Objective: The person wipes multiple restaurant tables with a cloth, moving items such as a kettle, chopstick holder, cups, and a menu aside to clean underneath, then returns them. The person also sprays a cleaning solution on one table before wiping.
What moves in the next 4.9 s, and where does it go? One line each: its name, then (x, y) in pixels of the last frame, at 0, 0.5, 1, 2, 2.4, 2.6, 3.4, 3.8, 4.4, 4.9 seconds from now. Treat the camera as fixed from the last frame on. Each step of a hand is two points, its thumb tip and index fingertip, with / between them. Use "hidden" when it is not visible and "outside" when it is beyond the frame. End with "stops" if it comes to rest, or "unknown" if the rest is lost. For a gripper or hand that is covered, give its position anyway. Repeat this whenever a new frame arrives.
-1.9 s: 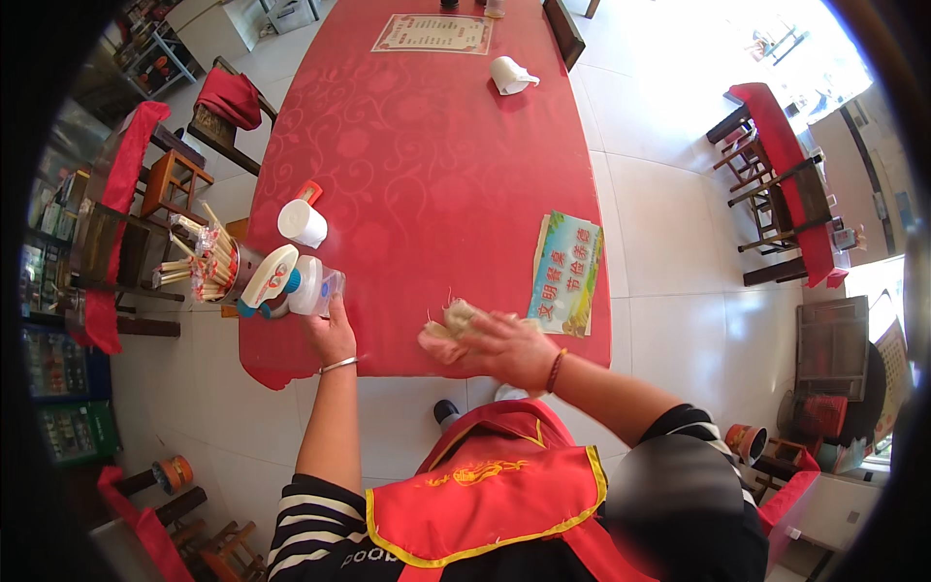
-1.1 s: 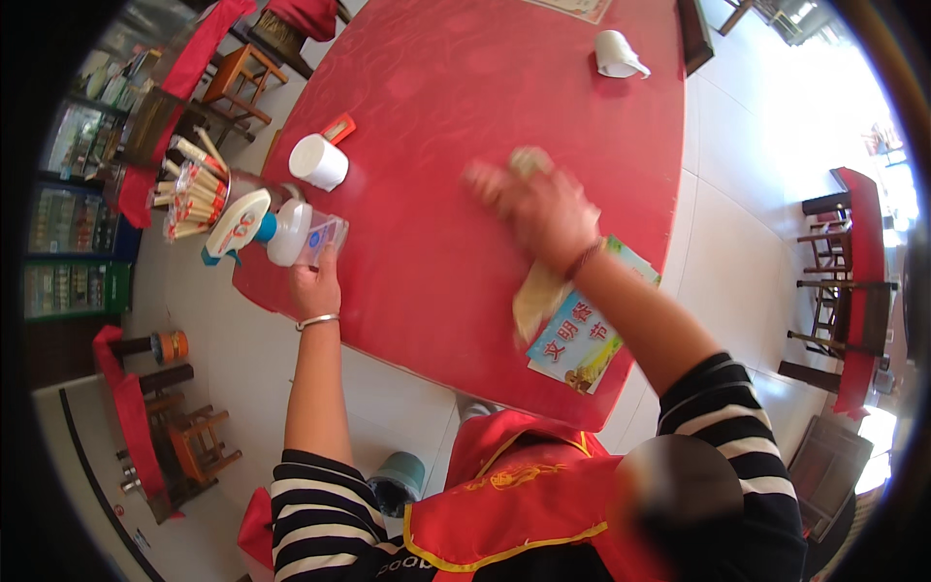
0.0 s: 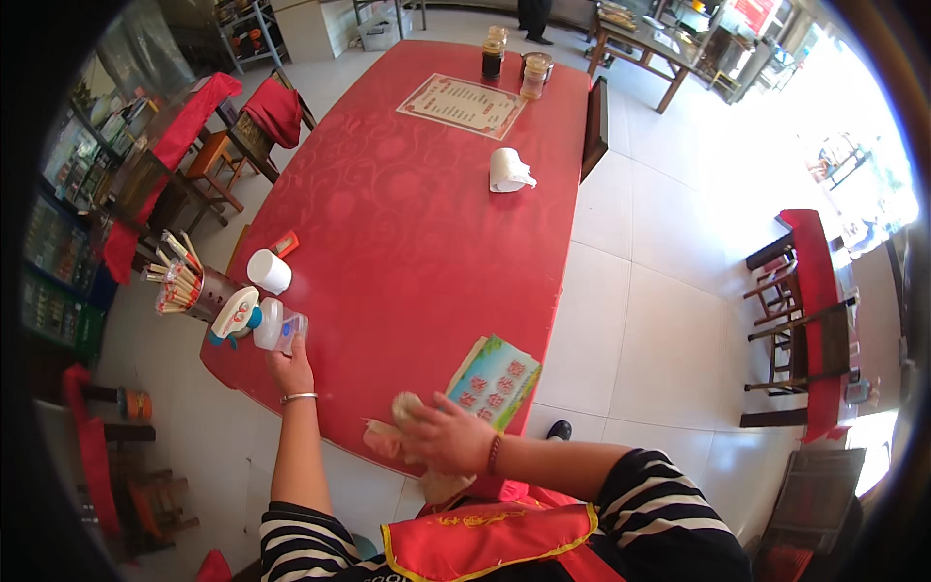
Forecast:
beige cleaning cloth: (422, 444) (470, 295) (468, 250) (483, 252) (483, 252) (483, 252) (419, 198) (359, 254) (378, 251) (388, 214)
spray bottle with white and teal trigger: (263, 322) (259, 341) (266, 353) (408, 354) (411, 354) (403, 354) (403, 323) stops
dark sauce cruet: (493, 55) (493, 55) (493, 55) (465, 80) (346, 253) (350, 273) (351, 269) (362, 282) (354, 269) (327, 294)
left hand: (296, 332)/(287, 329) (293, 348)/(282, 352) (298, 355)/(288, 358) (433, 344)/(412, 352) (428, 343)/(409, 359) (429, 345)/(408, 373) (464, 266)/(422, 287) (354, 259)/(328, 292) (372, 256)/(340, 286) (345, 290)/(326, 334)
right hand: (429, 453)/(403, 434) (468, 297)/(451, 279) (458, 251)/(443, 231) (453, 71)/(449, 67) (361, 259)/(318, 248) (364, 279)/(320, 266) (394, 178)/(395, 180) (346, 253)/(339, 256) (334, 243)/(333, 241) (409, 214)/(380, 207)

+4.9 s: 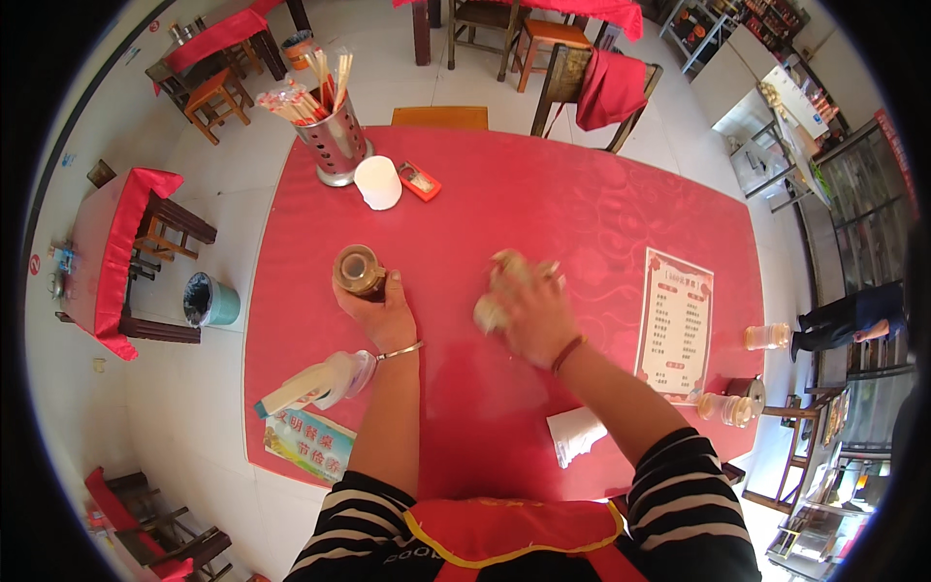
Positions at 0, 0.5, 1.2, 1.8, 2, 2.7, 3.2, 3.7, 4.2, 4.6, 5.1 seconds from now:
beige cleaning cloth: (506, 291) (600, 261) (495, 199) (379, 143) (432, 146) (487, 169) (623, 236) (670, 267) (500, 368) (466, 340) (629, 308)
metal chopstick holder with chopsticks: (333, 138) (333, 138) (333, 138) (332, 141) (325, 152) (317, 159) stops
white tissue roll with ragged end: (575, 434) (575, 434) (575, 434) (575, 434) (575, 434) (575, 434) (575, 434) (575, 434) (390, 457) (301, 428) (288, 406)
left hand: (393, 277)/(342, 272) (445, 409)/(430, 380) (440, 412)/(436, 395) (458, 415)/(451, 396) (460, 418)/(452, 398) (438, 416)/(431, 398) (448, 410)/(433, 385) (541, 452)/(543, 409) (410, 470)/(363, 432) (322, 435)/(280, 415) (314, 407)/(272, 400)
right hand: (517, 314)/(514, 277) (626, 250)/(616, 243) (496, 208)/(495, 193) (384, 130)/(371, 112) (379, 157)/(360, 143) (487, 178)/(483, 171) (597, 239)/(605, 225) (659, 284)/(668, 272) (506, 396)/(503, 378) (474, 355)/(467, 333) (451, 317)/(464, 284)

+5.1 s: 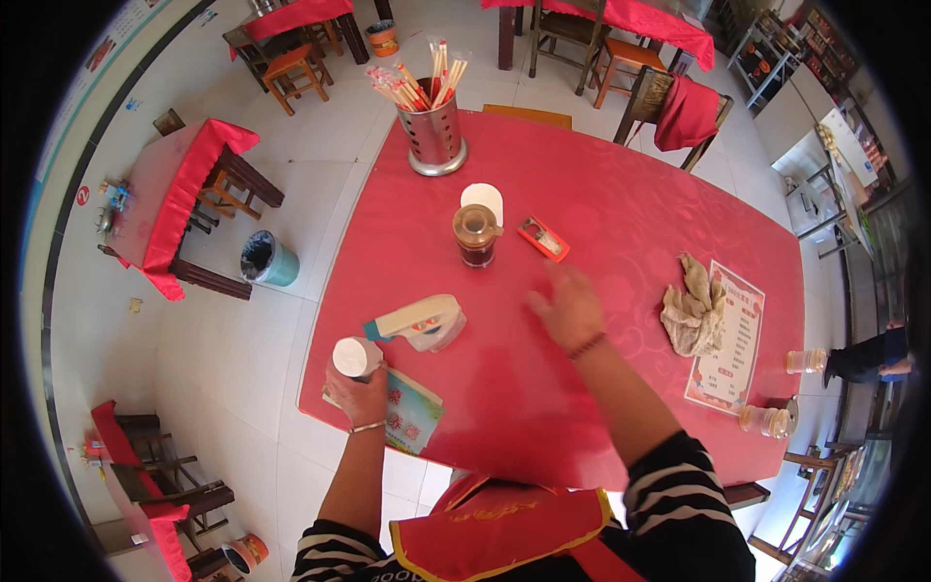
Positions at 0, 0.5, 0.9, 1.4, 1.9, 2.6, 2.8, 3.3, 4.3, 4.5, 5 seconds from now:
beige cleaning cloth: (694, 308) (694, 308) (694, 308) (711, 305) (612, 359) (612, 306) (538, 347) (474, 413) (183, 326) (166, 303) (119, 263)
dark sauce cruet: (474, 234) (417, 206) stops
white tissue roll with ragged end: (356, 358) (359, 358) (372, 352) (358, 352) (349, 340) (353, 506) (364, 508) (317, 507) (235, 507) (239, 496) (134, 370)
left hand: (381, 365)/(339, 351) (387, 365)/(346, 354) (399, 361)/(354, 345) (389, 363)/(346, 349) (372, 346)/(326, 335) (373, 504)/(335, 496) (386, 510)/(351, 500) (341, 511)/(314, 501) (244, 495)/(243, 509) (246, 485)/(247, 501) (143, 370)/(138, 374)
right hand: (537, 294)/(553, 266) (444, 243)/(461, 234) (499, 229)/(507, 221) (692, 326)/(704, 307) (587, 363)/(594, 343) (587, 304)/(592, 281) (519, 350)/(523, 319) (496, 398)/(485, 368) (203, 314)/(199, 309) (183, 287)/(178, 279) (137, 268)/(133, 265)

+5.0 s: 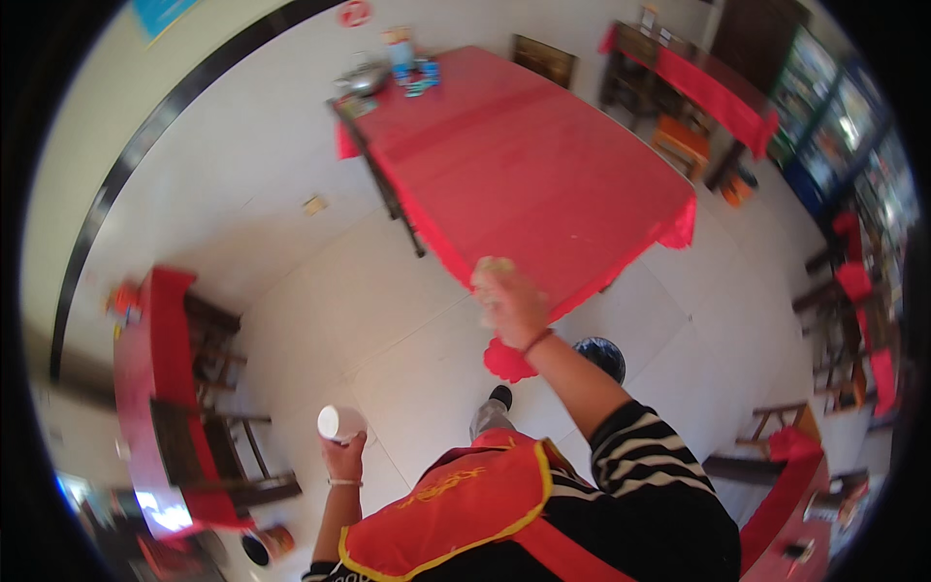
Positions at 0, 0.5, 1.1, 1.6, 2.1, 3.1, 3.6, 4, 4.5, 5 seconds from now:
beige cleaning cloth: (495, 288) (590, 234) (537, 230) (532, 244) (621, 394) outside outside outside outside outside
dark sauce cruet: (799, 553) (799, 553) (799, 553) (799, 553) (799, 553) (799, 553) (799, 553) (799, 550) (785, 542) (677, 390)
white tissue roll with ragged end: (340, 423) (412, 253) (426, 101) (414, 102) hidden hidden hidden hidden hidden hidden
left hand: (363, 435)/(336, 419) (419, 279)/(398, 251) (439, 106)/(423, 99) (437, 115)/(427, 110) (497, 191)/(497, 166) (599, 457)/(621, 448) (750, 535)/(776, 515) (775, 553)/(799, 524) (760, 546)/(779, 523) (670, 405)/(659, 369)
right hand: (494, 303)/(485, 288) (598, 235)/(604, 233) (533, 256)/(538, 240) (510, 269)/(520, 252) (591, 389)/(592, 395) outside outside outside outside outside

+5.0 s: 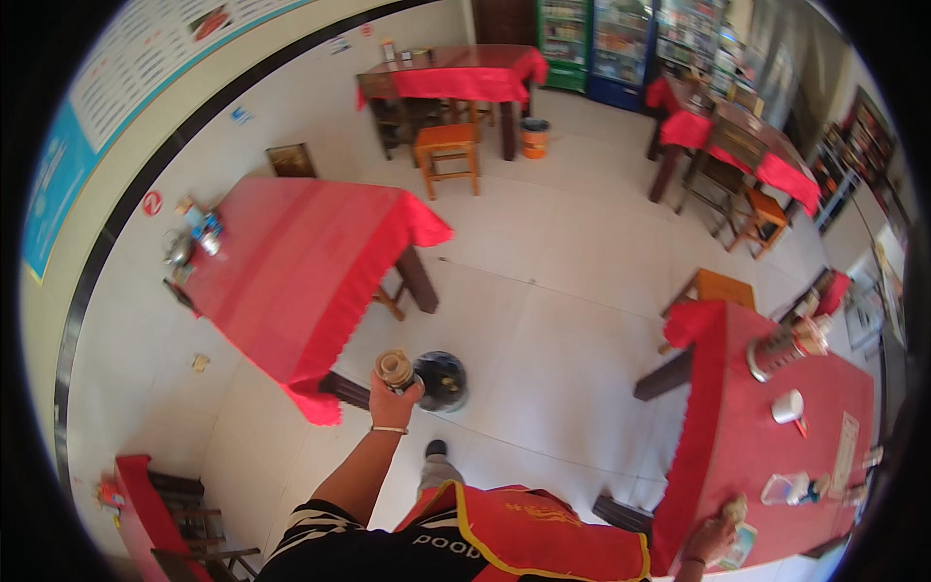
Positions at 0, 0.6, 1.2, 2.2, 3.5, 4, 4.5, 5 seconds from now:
beige cleaning cloth: (732, 512) hidden hidden hidden (829, 503) (784, 475) (843, 489) (840, 491)
dark sauce cruet: (396, 371) (269, 329) (235, 269) hidden hidden hidden hidden hidden
left hand: (420, 384)/(391, 361) (287, 332)/(266, 328) (284, 300)/(260, 304) (581, 552)/(603, 538) (739, 558)/(752, 539) (723, 559)/(738, 543) (781, 524)/(789, 503) (839, 502)/(851, 476)
right hand: (712, 523)/(723, 517) (547, 443)/(570, 435) (560, 474)/(580, 467) outside (813, 523)/(825, 511) (772, 501)/(776, 482) (832, 510)/(836, 497) (844, 503)/(858, 478)

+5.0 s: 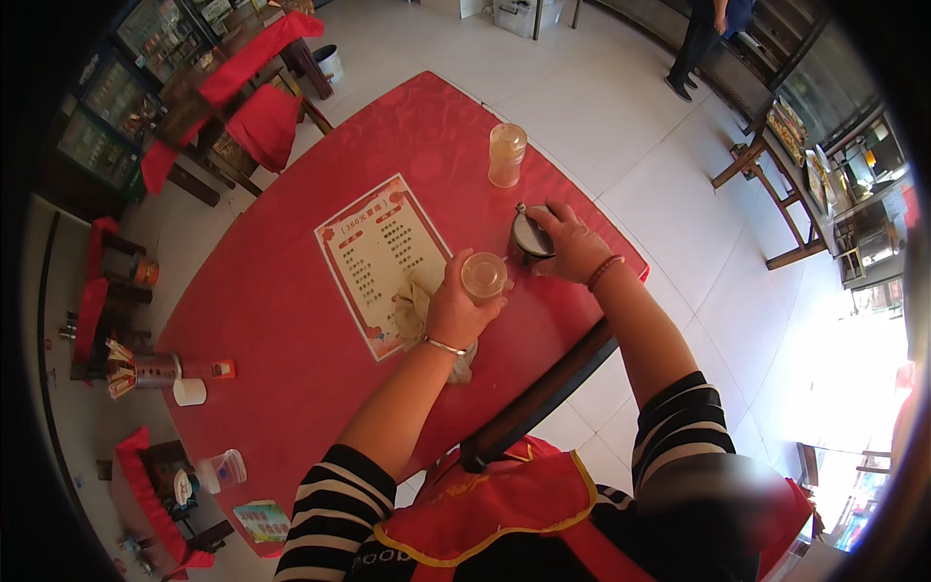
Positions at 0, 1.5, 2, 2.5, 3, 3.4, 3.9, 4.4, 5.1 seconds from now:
beige cleaning cloth: (416, 314) (416, 314) (408, 303) (623, 208) (464, 304) (430, 261) (389, 206) (519, 142) (323, 142)
small lidded steel pot: (531, 237) (219, 418) stops
empty amber plastic cruet: (483, 276) (271, 491) (251, 448) (246, 429) stops
empty amber plastic cruet: (506, 154) (506, 154) (506, 154) (506, 154) (506, 154) (462, 174) (315, 426) (330, 448) (318, 432)
left hand: (502, 300)/(468, 250) (317, 479)/(283, 473) (288, 440)/(259, 434) (307, 457)/(275, 453) (516, 196)/(468, 151) (479, 200)/(452, 169) (347, 428)/(310, 413) (364, 442)/(325, 427) (357, 431)/(318, 414)
right hand: (543, 273)/(532, 210) (243, 433)/(210, 407) (407, 345)/(403, 307) (608, 225)/(609, 215) (416, 353)/(396, 339) (464, 286)/(460, 271) (414, 247)/(409, 238) (505, 167)/(512, 155) (346, 151)/(352, 151)

